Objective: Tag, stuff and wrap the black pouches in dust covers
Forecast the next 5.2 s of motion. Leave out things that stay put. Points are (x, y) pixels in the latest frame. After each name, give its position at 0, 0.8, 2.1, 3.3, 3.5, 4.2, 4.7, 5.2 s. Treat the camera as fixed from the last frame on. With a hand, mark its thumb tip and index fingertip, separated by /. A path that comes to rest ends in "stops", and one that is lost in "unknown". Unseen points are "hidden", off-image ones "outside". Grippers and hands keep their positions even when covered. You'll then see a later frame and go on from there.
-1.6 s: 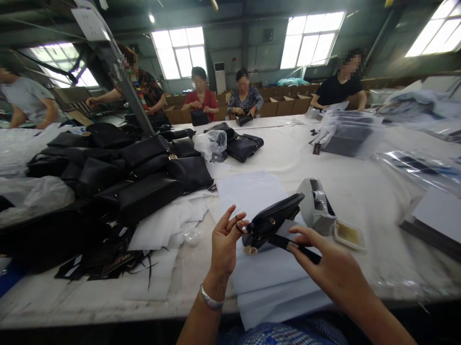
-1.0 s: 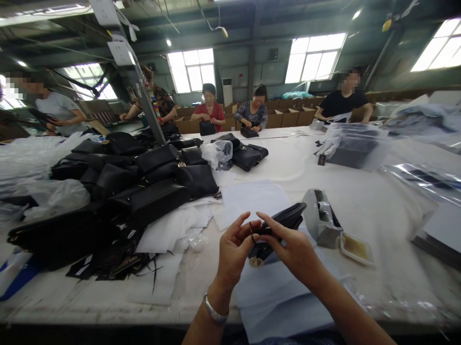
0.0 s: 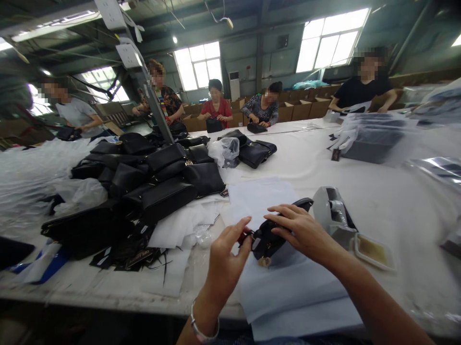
black pouch with gold charm: (281, 230) (279, 238) (279, 238) (302, 236) (312, 247) (335, 288) (361, 328) (343, 241)
black hang tag with string: (246, 235) (232, 249) (194, 275) hidden hidden hidden (302, 267) hidden
large white tissue sheet: (288, 283) (288, 283) (288, 283) (307, 294) (309, 306) (318, 299) (303, 275) (303, 287)
left hand: (246, 240)/(247, 219) (222, 250)/(219, 242) (183, 276)/(177, 260) (272, 265)/(263, 248) (277, 271)/(266, 248) (277, 272)/(269, 275) (298, 263)/(293, 254) outside/(312, 318)
right hand: (277, 228)/(266, 218) (279, 225)/(271, 218) (286, 227)/(283, 220) (315, 233)/(315, 225) (333, 245)/(329, 235) (400, 299)/(383, 279) (435, 335)/(404, 303) (401, 261)/(396, 245)

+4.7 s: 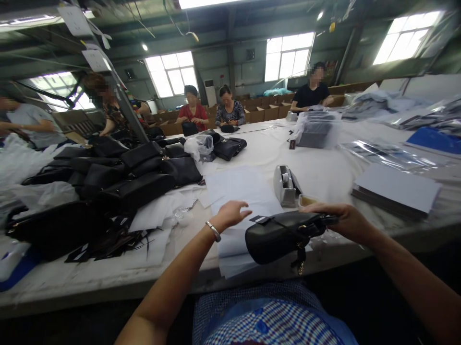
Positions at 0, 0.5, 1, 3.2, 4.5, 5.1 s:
black pouch with gold charm: (285, 236) (276, 187) (244, 198) hidden hidden (234, 174)
black hang tag with string: (259, 220) hidden hidden (211, 209) stops
large white tissue sheet: (245, 206) (256, 228) (251, 235) (242, 190) (242, 203) (242, 203)
left hand: (251, 211)/(249, 209) (265, 269)/(267, 252) (254, 272)/(254, 270) (245, 186)/(254, 180) (180, 188)/(173, 178) (218, 205)/(219, 203)
right hand: (315, 221)/(306, 214) (301, 188)/(303, 183) (249, 191)/(248, 186) unknown

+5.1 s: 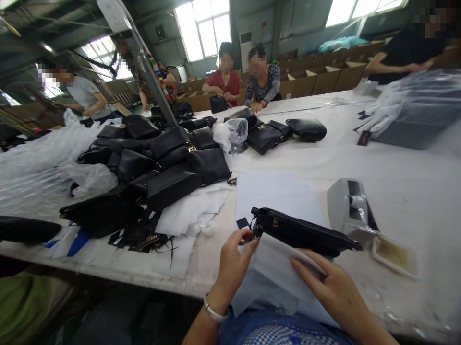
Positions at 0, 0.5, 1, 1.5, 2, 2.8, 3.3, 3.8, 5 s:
small white wrapping paper: (277, 261) (274, 262) (267, 259) (255, 254) (256, 250) (249, 249) (253, 248) (252, 243) (250, 251)
left hand: (255, 241)/(255, 234) (253, 240)/(256, 241) (256, 245)/(260, 251) (244, 234)/(247, 231) (254, 245)/(252, 241) (250, 250)/(252, 248) (246, 259)/(252, 239) (252, 268)/(253, 241) (257, 254)/(254, 255)
right hand: (295, 262)/(289, 255) (278, 254)/(275, 249) (264, 240)/(256, 241) (260, 240)/(255, 235) (264, 242)/(259, 239) (256, 245)/(254, 249) (255, 240)/(260, 255) (255, 243)/(257, 258) (367, 215)/(361, 219)

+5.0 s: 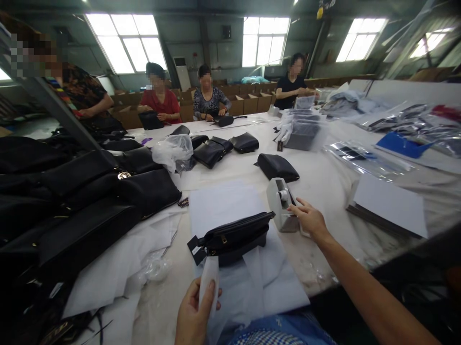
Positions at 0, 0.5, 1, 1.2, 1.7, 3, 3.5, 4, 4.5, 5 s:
small white wrapping paper: (210, 280) (210, 279) (208, 284) (208, 283) (208, 285) (209, 289) stops
left hand: (216, 281)/(215, 281) (215, 281)/(214, 280) (212, 281)/(215, 280) (213, 282)/(215, 283) (209, 286)/(214, 283) (213, 287)/(202, 268) (214, 295)/(213, 280) (215, 304)/(217, 304) stops
right hand: (291, 205)/(289, 209) (296, 225)/(293, 228) unknown

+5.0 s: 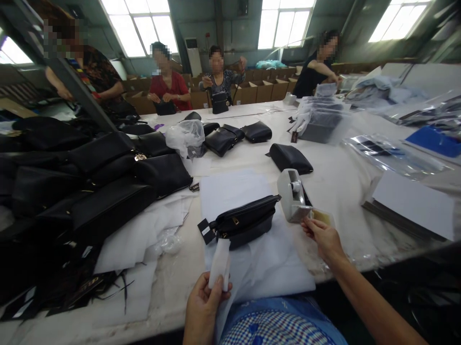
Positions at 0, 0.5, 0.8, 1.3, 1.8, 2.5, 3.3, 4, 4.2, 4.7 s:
black pouch with gold charm: (245, 221) (245, 221) (245, 221) (245, 221) (245, 221) (245, 221) (245, 221) (248, 228) (248, 228) (244, 207)
left hand: (223, 275)/(222, 276) (221, 277)/(222, 279) (219, 279)/(220, 279) (219, 281)/(222, 279) (223, 281)/(226, 280) (219, 277)/(219, 266) (266, 339)/(268, 316) (227, 292)/(225, 272) (233, 257)/(209, 227) (205, 233)/(214, 210)
right hand: (303, 218)/(303, 221) (223, 280)/(222, 290) (222, 277)/(228, 292) (223, 277)/(229, 292) (227, 275)/(219, 278) (237, 265)/(228, 254) (280, 325)/(268, 300) (267, 215)/(255, 187) (270, 221)/(254, 201) (281, 212)/(257, 204)

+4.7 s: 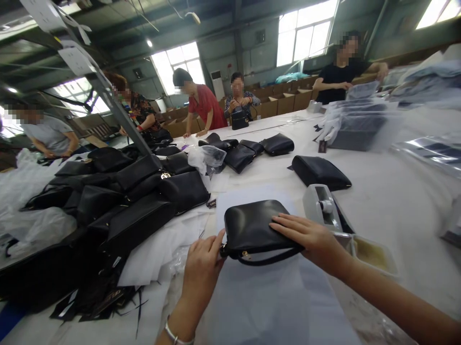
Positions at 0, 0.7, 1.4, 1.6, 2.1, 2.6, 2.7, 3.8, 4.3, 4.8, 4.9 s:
black pouch with gold charm: (259, 230) (266, 238) (270, 277) (269, 276) (270, 271) (258, 278) (259, 270) (260, 260) (261, 255) stops
black hang tag with string: (216, 252) (213, 252) (215, 273) (204, 269) stops
large white tissue sheet: (268, 278) (270, 280) (268, 304) (277, 321) (255, 220) (255, 220) (255, 220) (255, 220) (251, 214) stops
left hand: (216, 257)/(225, 232) (278, 342)/(294, 326) outside outside (216, 300)/(229, 272) (223, 294)/(229, 266) (242, 280)/(241, 254) (250, 268)/(249, 246) stops
right hand: (305, 240)/(273, 228) (309, 247)/(279, 234) (321, 298)/(293, 288) (323, 301)/(298, 291) (317, 296)/(296, 284) (295, 305)/(276, 292) (293, 298)/(275, 283) (371, 251)/(365, 238) (267, 195)/(271, 187) (268, 186)/(267, 187) (266, 184)/(265, 185)

